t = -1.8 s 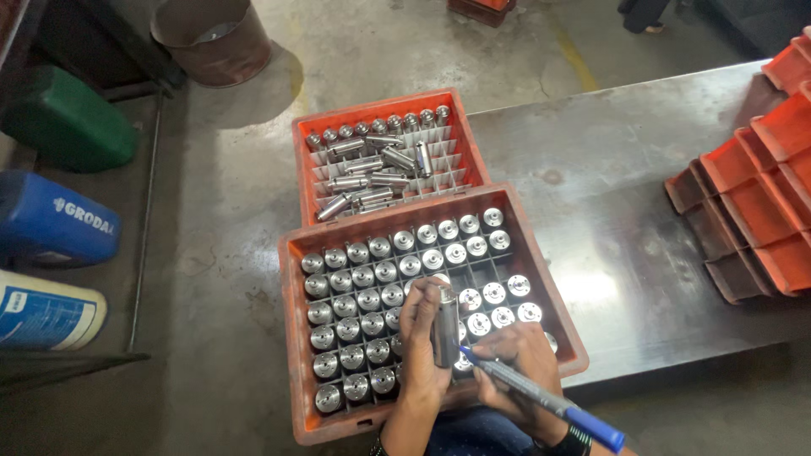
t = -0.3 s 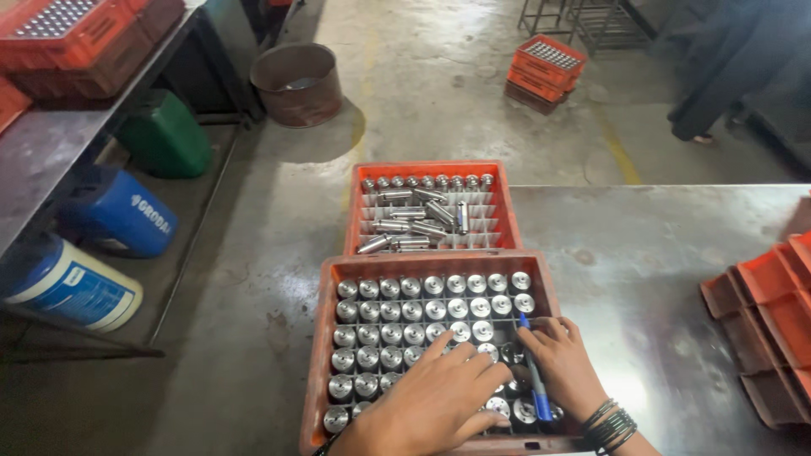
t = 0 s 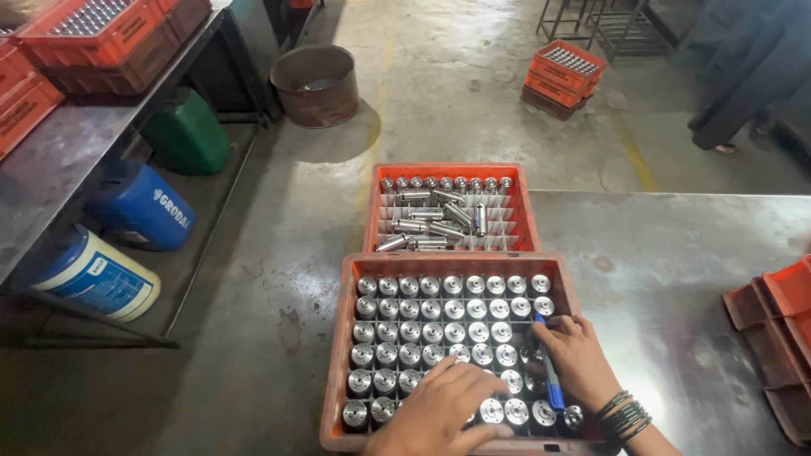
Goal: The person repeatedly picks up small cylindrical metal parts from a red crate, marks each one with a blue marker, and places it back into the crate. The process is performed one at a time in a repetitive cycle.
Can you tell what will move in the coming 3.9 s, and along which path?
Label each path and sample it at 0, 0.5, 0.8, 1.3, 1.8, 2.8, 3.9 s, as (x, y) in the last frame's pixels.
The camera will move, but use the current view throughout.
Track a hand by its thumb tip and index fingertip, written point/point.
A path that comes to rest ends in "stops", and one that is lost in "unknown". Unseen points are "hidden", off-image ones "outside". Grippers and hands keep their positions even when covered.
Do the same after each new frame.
blue and grey marker: (549, 365) (534, 357) (526, 356) (536, 343) (519, 435) (521, 449) outside
shiny metal cylinder: hidden hidden hidden (520, 339) (442, 373) (440, 393) (452, 398)
left hand: (501, 432)/(497, 389) (449, 380)/(442, 368) (443, 380)/(438, 370) (436, 365)/(435, 356) (419, 333)/(448, 344) (429, 359)/(436, 361) (447, 361)/(451, 360)
right hand: (528, 365)/(532, 326) (531, 351)/(520, 313) (522, 353)/(514, 313) (510, 355)/(522, 303) (487, 407)/(505, 373) (475, 421)/(482, 403) (484, 420)/(494, 402)

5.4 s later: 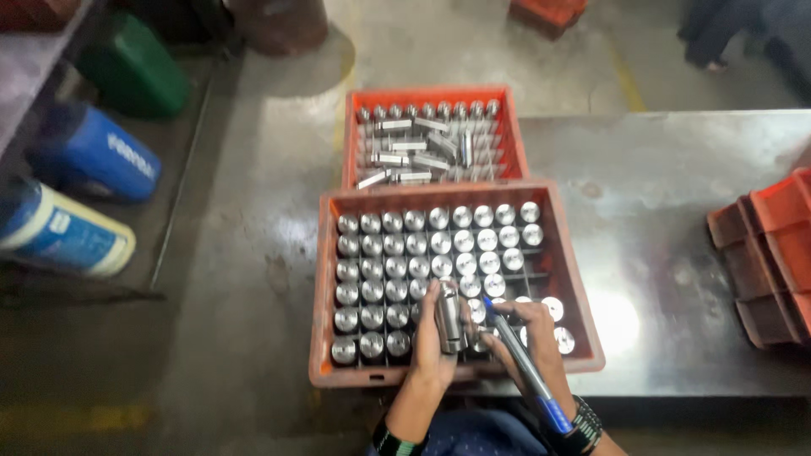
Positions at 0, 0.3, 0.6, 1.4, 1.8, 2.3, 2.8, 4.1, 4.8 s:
blue and grey marker: (527, 367) (530, 375) (508, 392) (515, 390) (584, 337) (621, 349) (621, 349) (545, 360) (547, 365)
shiny metal cylinder: (450, 317) (449, 323) (445, 325) (441, 326) (473, 316) (545, 246) hidden (535, 257) (535, 257)
shiny metal cylinder: (494, 285) (494, 285) (494, 285) (494, 285) (494, 285) hidden hidden (463, 327) (461, 329)
left hand: (432, 286)/(455, 289) (437, 295)/(448, 295) (434, 293)/(447, 293) (420, 288)/(442, 294) (452, 291)/(468, 281) (555, 266)/(548, 230) (518, 292)/(510, 256) (453, 293)/(468, 292) (445, 284)/(467, 290)
right hand: (486, 340)/(500, 306) (480, 345)/(488, 328) (468, 357)/(474, 336) (471, 358)/(478, 339) (542, 311)/(553, 292) (598, 311)/(617, 297) (598, 312)/(612, 296) (497, 342)/(502, 325) (498, 342)/(503, 327)

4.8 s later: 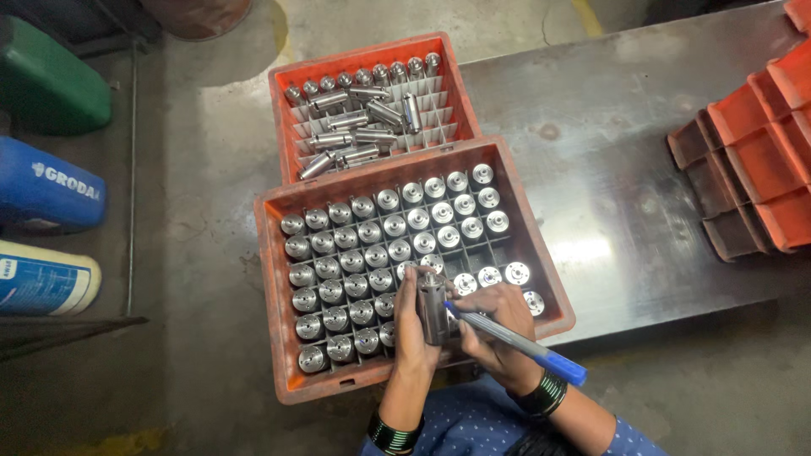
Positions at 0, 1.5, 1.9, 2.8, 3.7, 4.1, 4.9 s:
blue and grey marker: (516, 342) (613, 308) (601, 307) (584, 300) (511, 355) (513, 361) (598, 289)
shiny metal cylinder: (432, 310) (497, 227) (507, 246) stops
shiny metal cylinder: (431, 265) (431, 265) (431, 265) (428, 276) (432, 304) (433, 302) (477, 250)
left hand: (404, 271)/(429, 273) (518, 235)/(505, 211) (457, 253)/(435, 227) (408, 244)/(437, 238) (411, 270)/(433, 270) (417, 268)/(429, 270) (431, 271)/(408, 242)
right hand: (464, 326)/(465, 312) (567, 278)/(574, 263) (558, 277)/(567, 260) (530, 282)/(535, 264) (464, 331)/(469, 315) (469, 331)/(475, 314) (544, 269)/(551, 257)

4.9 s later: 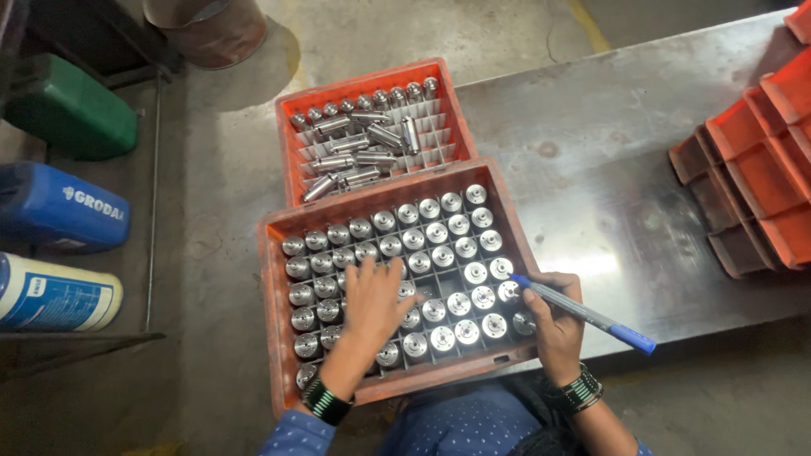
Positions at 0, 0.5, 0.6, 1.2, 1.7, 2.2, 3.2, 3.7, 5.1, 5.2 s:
blue and grey marker: (583, 313) (577, 308) (570, 309) (468, 375) (473, 402) (539, 356) (524, 311) (449, 311) (399, 348) (398, 350)
shiny metal cylinder: (404, 290) (380, 275) (374, 301) (420, 332) (419, 329) (436, 285) (453, 263) stops
left hand: (421, 294)/(399, 266) (353, 280)/(351, 255) (345, 278)/(370, 266) (399, 309)/(400, 301) (389, 301)/(402, 300) (440, 294)/(424, 281) (376, 309)/(360, 296) (337, 321)/(323, 316) (261, 384)/(251, 383) (266, 383)/(254, 389)
right hand: (529, 293)/(537, 280) (524, 288)/(530, 277) (517, 293)/(525, 281) (426, 356)/(425, 340) (428, 367)/(429, 352) (483, 334)/(491, 318) (491, 292)/(493, 274) (411, 316)/(418, 282) (365, 326)/(380, 298) (364, 328)/(378, 298)

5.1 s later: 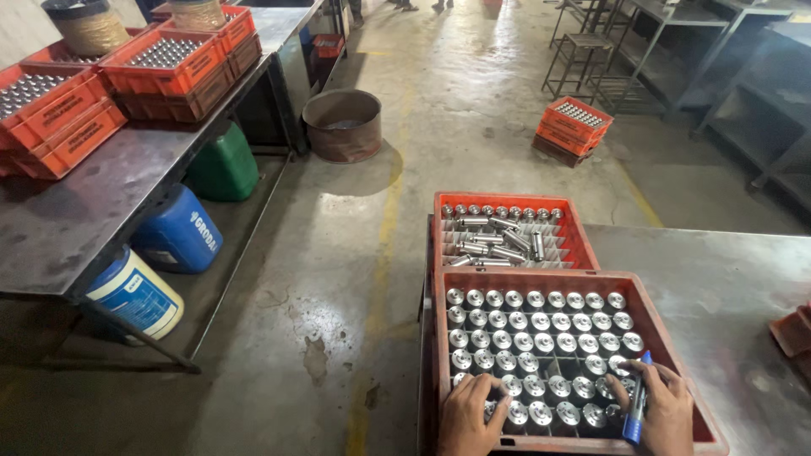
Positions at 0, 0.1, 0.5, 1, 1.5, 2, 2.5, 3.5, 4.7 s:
blue and grey marker: (639, 396) (636, 398) (634, 403) (627, 399) (598, 403) (530, 393) (593, 392) (675, 345) (622, 321)
left hand: (516, 390)/(504, 388) (515, 392)/(498, 396) (518, 403)/(508, 379) (515, 403)/(506, 391) (545, 414)/(532, 400) (568, 431)/(563, 404) outside/(619, 451) (649, 348)/(640, 350) (637, 339)/(630, 337)
right hand: (599, 371)/(620, 348) (596, 372)/(618, 348) (597, 375)/(621, 350) (607, 376)/(635, 359) (583, 376)/(603, 360) (511, 381)/(519, 369) (547, 385)/(577, 374) (644, 331)/(681, 324) (627, 327)/(628, 299)

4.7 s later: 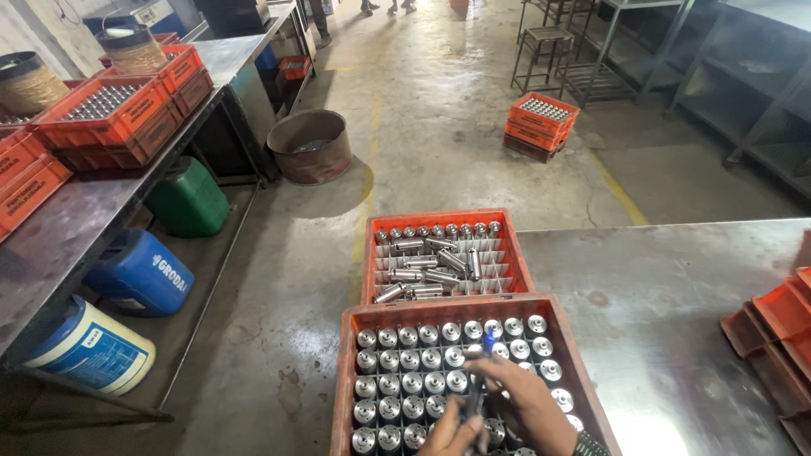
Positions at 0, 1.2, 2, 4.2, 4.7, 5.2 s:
blue and grey marker: (479, 380) (475, 407) (542, 445) outside outside outside
left hand: (491, 403)/(491, 396) (486, 413)/(470, 394) (450, 438)/(445, 419) unknown
right hand: (488, 385)/(481, 355) (468, 401)/(471, 381) (505, 426)/(509, 393) (447, 441)/(462, 414) (456, 447)/(468, 423) outside/(472, 442)

